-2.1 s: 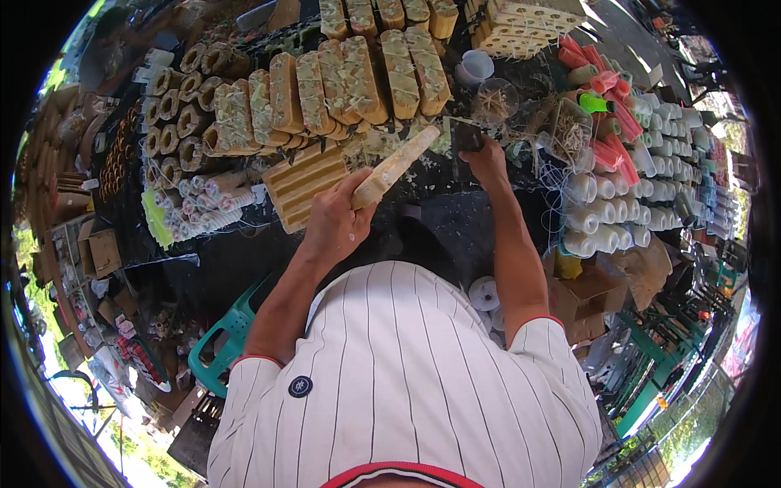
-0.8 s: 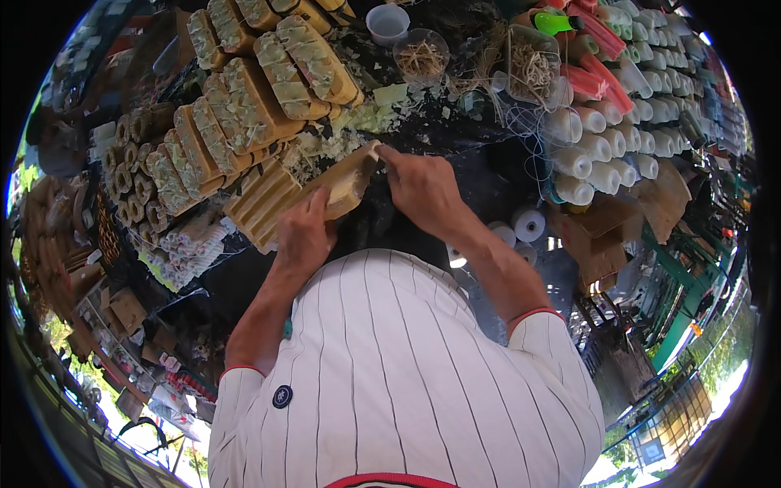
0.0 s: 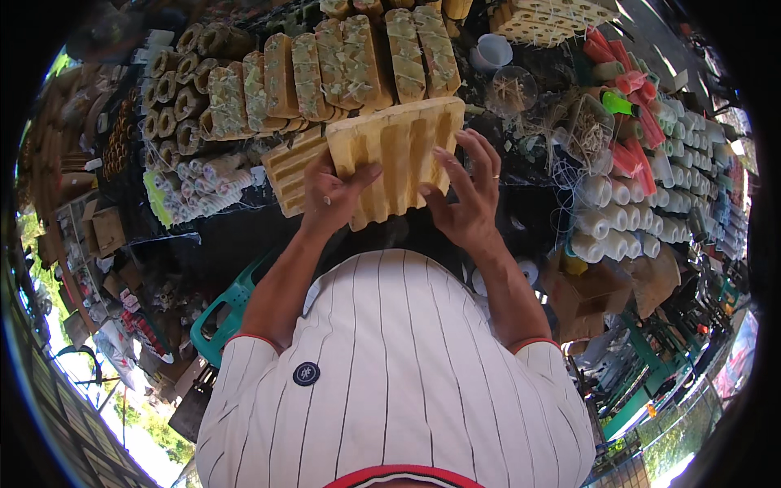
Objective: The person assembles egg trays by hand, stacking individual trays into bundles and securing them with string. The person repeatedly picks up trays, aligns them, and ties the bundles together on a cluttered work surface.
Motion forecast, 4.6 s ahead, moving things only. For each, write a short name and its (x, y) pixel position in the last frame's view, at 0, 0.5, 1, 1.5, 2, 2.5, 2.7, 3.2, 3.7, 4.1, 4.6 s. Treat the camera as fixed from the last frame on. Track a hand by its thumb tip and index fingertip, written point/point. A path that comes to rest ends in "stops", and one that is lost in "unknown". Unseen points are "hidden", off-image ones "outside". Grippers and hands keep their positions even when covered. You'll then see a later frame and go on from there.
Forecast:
yellow grooved mold tray: (397, 159) (370, 135) (350, 152) (331, 173) (318, 183) (302, 183) (292, 175) (266, 173) (286, 177) (304, 192) (354, 109)
left hand: (378, 166)/(370, 145) (354, 147)/(343, 124) (338, 159)/(338, 122) (311, 183)/(324, 135) (273, 172)/(297, 140) (262, 174)/(281, 143) (236, 176)/(258, 147) (210, 168)/(233, 142) (235, 171)/(258, 147) (254, 173)/(278, 154) (319, 87)/(304, 102)
right hand: (420, 181)/(443, 142) (377, 204)/(389, 172) (326, 191)/(332, 135) (301, 191)/(314, 141) (287, 207)/(293, 168) (273, 210)/(265, 166) (272, 226)/(266, 191) (328, 95)/(333, 67) (359, 113)/(355, 91) (431, 146)/(422, 139) (408, 106)/(421, 98)

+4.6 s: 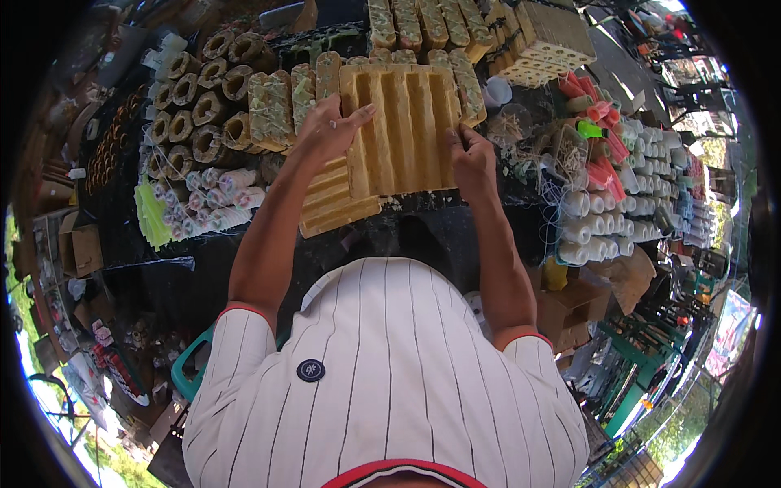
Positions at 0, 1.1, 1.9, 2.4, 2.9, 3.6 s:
yellow grooved mold tray: (402, 129) (403, 91) stops
white string: hidden hidden (241, 195) (236, 206) (213, 192) (346, 196)
white string: hidden hidden (197, 214) (197, 214) (277, 268) (358, 210)
left hand: (372, 106)/(347, 121) (347, 125)/(325, 121) (281, 232)/(268, 230) (281, 237)/(283, 236) (270, 275)/(263, 269) (274, 232)/(270, 231)
right hand: (445, 131)/(449, 127) (422, 131)/(430, 111) (426, 230)/(423, 213) (342, 225)/(346, 223) (296, 191)/(291, 204) (487, 120)/(466, 125)

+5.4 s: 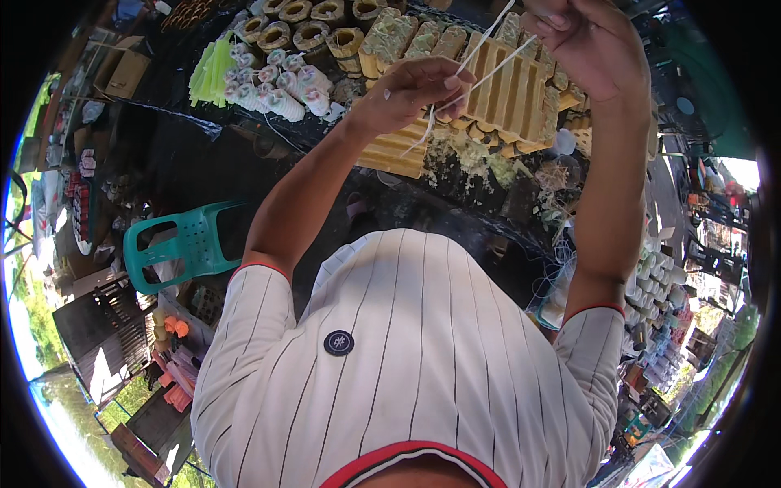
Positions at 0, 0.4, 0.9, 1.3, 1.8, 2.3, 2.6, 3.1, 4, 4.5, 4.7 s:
metal shears: hidden hidden hidden hidden hidden hidden hidden hidden hidden (360, 76) (396, 88)
white string: (480, 46) (438, 36) (399, 37) (423, 39) (543, 76) (472, 211) (423, 201) (369, 183) (395, 193) (381, 173) (377, 168)
white string: (494, 71) (471, 44) (481, 54) (477, 46) (543, 90) (465, 218) (422, 208) (342, 165) hidden hidden hidden
left hand: (457, 83)/(476, 84) (404, 88)/(422, 98) (373, 104)/(387, 111) (354, 73)/(348, 33) (524, 90)/(536, 83) (454, 213)/(448, 215) (415, 215)/(410, 221) (335, 166)/(335, 172) (391, 196)/(391, 199) (371, 171)/(369, 174) (361, 166)/(363, 166)

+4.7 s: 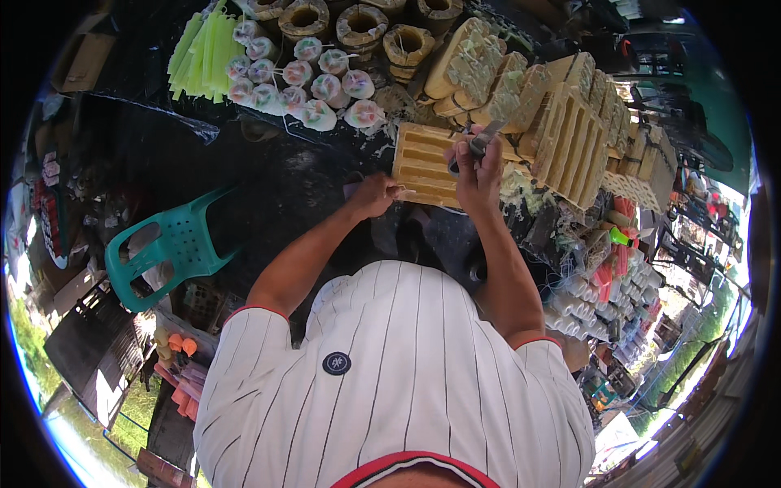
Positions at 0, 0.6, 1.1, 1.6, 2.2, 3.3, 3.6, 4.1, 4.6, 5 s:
yellow grooved mold tray: (570, 146) (570, 146) (570, 146) (570, 146) (570, 146) (570, 146) (570, 146) (579, 169) (570, 251) (523, 257)
metal shears: (478, 143) (485, 257) (482, 261) (479, 260) (518, 204) (518, 204) (518, 204) (518, 204) (515, 206) (516, 198)
white string: (412, 193) (468, 219) (489, 233) (475, 233) (456, 198) (464, 266) (458, 262) (484, 346) (498, 313) (510, 281)
white string: hidden (458, 212) (471, 216) (452, 221) (427, 167) (402, 114) (462, 161) stops
left hand: (395, 189)/(395, 187) (455, 209)/(463, 204) (458, 236)/(470, 234) (443, 225)/(452, 224) (454, 177)/(447, 184) (349, 40)/(347, 31) (484, 121)/(472, 90) (540, 169)/(537, 154) (480, 266)/(483, 230) (437, 275)/(438, 248)
right hand: (458, 145)/(469, 131) (483, 259)/(466, 248) (485, 250)/(468, 245) (490, 254)/(482, 256) (483, 207)/(488, 191) (503, 340)/(505, 340) (497, 328)/(493, 329) (502, 331)/(504, 329) (499, 218)/(501, 216) (506, 221)/(507, 217)

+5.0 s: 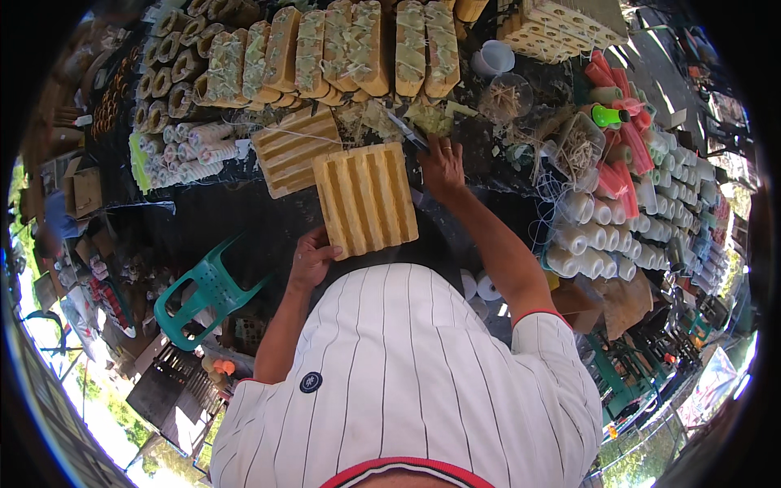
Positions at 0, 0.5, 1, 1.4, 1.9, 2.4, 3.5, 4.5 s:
yellow grooved mold tray: (365, 199) (386, 173) (409, 167) stops
metal shears: (409, 131) (482, 123) (474, 117) stops
white string: (472, 229) (455, 165) (496, 173) (525, 308) (485, 145) (199, 157) (420, 173) (418, 156)
left hand: (338, 251)/(338, 224) (364, 223)/(366, 199) (401, 209)/(403, 200) (394, 216)/(391, 203) (437, 179)/(462, 138) (100, 65)/(112, 50) (379, 137)/(390, 131) (379, 123)/(387, 115)
right hand: (426, 161)/(424, 156) (478, 156)/(479, 153) (540, 178)/(541, 174) (620, 252)/(625, 252) (530, 150)/(524, 147) (257, 143)/(251, 160) (449, 209)/(446, 216) (459, 191)/(456, 192)

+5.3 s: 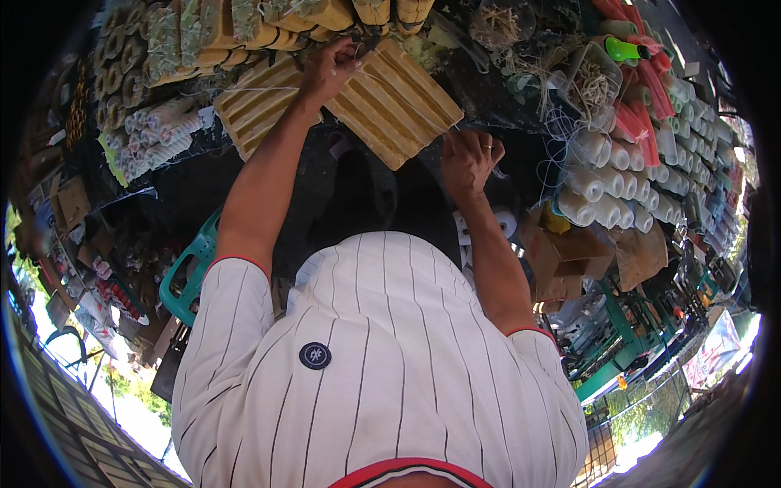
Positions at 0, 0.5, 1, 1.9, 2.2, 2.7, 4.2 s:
white string: (409, 95) (402, 98) (396, 104) (401, 106) (403, 101) (413, 92) (374, 103)
white string: (259, 89) (259, 89) (259, 89) (259, 89) (259, 89) (259, 89) (229, 109)
left hand: (360, 61)/(356, 41) (357, 65)/(353, 44) (355, 64)/(352, 44) (360, 66)/(352, 48) (359, 56)/(349, 43) (365, 50)/(354, 45) (264, 125)/(269, 114)
right hand: (447, 143)/(452, 132) (449, 141)/(450, 135) (442, 148)/(445, 142) (444, 150)/(445, 149) (446, 144)/(454, 136) (454, 129)/(457, 127) (276, 120)/(274, 112)

